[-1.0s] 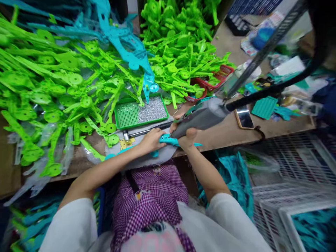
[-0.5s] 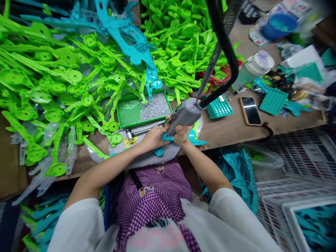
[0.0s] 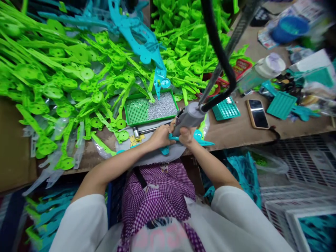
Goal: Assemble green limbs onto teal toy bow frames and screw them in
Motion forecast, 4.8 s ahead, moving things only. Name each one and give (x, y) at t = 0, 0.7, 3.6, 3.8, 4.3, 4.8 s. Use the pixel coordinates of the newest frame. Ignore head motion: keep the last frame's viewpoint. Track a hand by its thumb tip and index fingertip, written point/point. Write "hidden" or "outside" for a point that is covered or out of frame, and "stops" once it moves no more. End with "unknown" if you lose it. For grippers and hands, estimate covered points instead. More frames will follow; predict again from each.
grey electric screwdriver: (171, 95) (143, 70) (206, 106) (152, 60) (139, 70) (147, 60)

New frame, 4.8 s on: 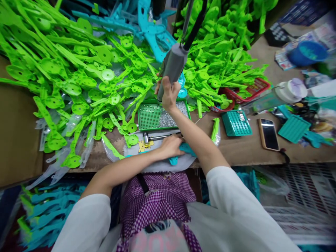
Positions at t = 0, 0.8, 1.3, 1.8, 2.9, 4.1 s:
grey electric screwdriver: (172, 69) (248, 137) (236, 133) (261, 125) (160, 78) (280, 132)
right hand: (156, 78)/(151, 79) (241, 151)/(208, 132) (227, 143)/(204, 138) (222, 130)/(201, 121) (155, 85)/(148, 88) (275, 145)/(240, 127)

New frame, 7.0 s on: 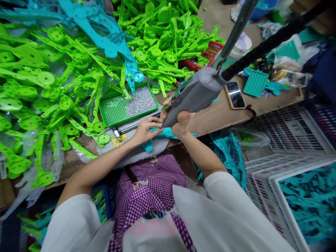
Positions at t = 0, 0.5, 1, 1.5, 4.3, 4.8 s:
grey electric screwdriver: hidden hidden hidden (235, 117) (204, 93) (122, 63)
left hand: (162, 129)/(162, 130) (160, 129)/(160, 129) (161, 135)/(162, 126) (159, 135)/(162, 127) (199, 159)/(195, 156) unknown

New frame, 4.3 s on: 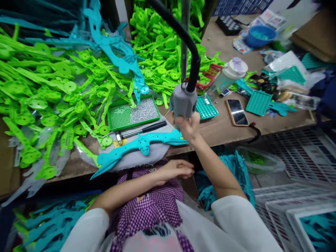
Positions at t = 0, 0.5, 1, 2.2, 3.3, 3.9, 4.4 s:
grey electric screwdriver: (184, 104) (126, 79) (60, 93) stops
teal toy bow with green limbs: (143, 142) (143, 142) (143, 142) (141, 147) (148, 145) stops
right hand: (176, 117)/(174, 118) (134, 102)/(139, 92) (147, 112)/(152, 101) (203, 110)/(198, 114) (213, 103)/(206, 111) (204, 102)/(202, 107) (184, 119)/(188, 114)

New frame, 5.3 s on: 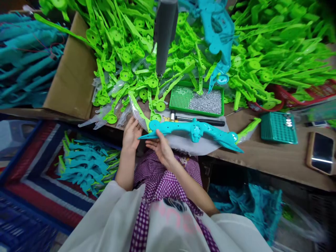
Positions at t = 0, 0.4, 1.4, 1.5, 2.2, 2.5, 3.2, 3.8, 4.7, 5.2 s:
teal toy bow with green limbs: (195, 130) (193, 129) (197, 130) (196, 129) (209, 113) (207, 117) (199, 126) (211, 130) (199, 130) (194, 132)
thin metal pick: (232, 113) (232, 113) (232, 113) (232, 113) (232, 113) (232, 113) (232, 113) (228, 114) (224, 129) (177, 150)
left hand: (139, 119)/(137, 117) (140, 120)/(139, 119) (151, 111)/(151, 106) (150, 110)/(151, 106) (136, 93)/(148, 92) (138, 96)/(150, 94) (150, 114)/(157, 112) (159, 116)/(169, 118) (161, 116)/(172, 124) (162, 118)/(172, 127)
right hand: (155, 129)/(153, 133) (157, 130)/(154, 137) (162, 133)/(158, 141) (162, 134)/(157, 143) (159, 118)/(161, 98) (156, 121)/(153, 106) (177, 137)/(178, 121) (229, 118)/(222, 112) (220, 129)/(215, 127) (168, 156)/(176, 168)

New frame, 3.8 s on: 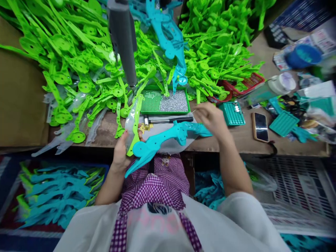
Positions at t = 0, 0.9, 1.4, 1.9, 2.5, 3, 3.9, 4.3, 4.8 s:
teal toy bow with green limbs: (178, 132) (166, 135) (162, 138) (159, 139) (160, 140) (158, 146) (175, 131) stops
thin metal pick: (194, 111) (174, 130) (133, 163) (137, 157) (138, 159) (133, 157) (203, 102) (201, 108) (201, 108)
left hand: (127, 129)/(140, 127) (131, 128)/(142, 133) (133, 129)/(143, 136) (134, 133)/(146, 140) (137, 134)/(147, 139) (134, 130)/(146, 134) (130, 129)/(139, 127) (130, 127)/(138, 126) (132, 134)/(135, 131)
right hand: (193, 116)/(187, 112) (182, 131)/(178, 130) (141, 169)/(150, 179) (147, 163)/(149, 159) (152, 167)/(152, 174) (144, 157)/(151, 160) (205, 105)/(205, 100) (142, 151)/(138, 155) (143, 149)/(141, 155)

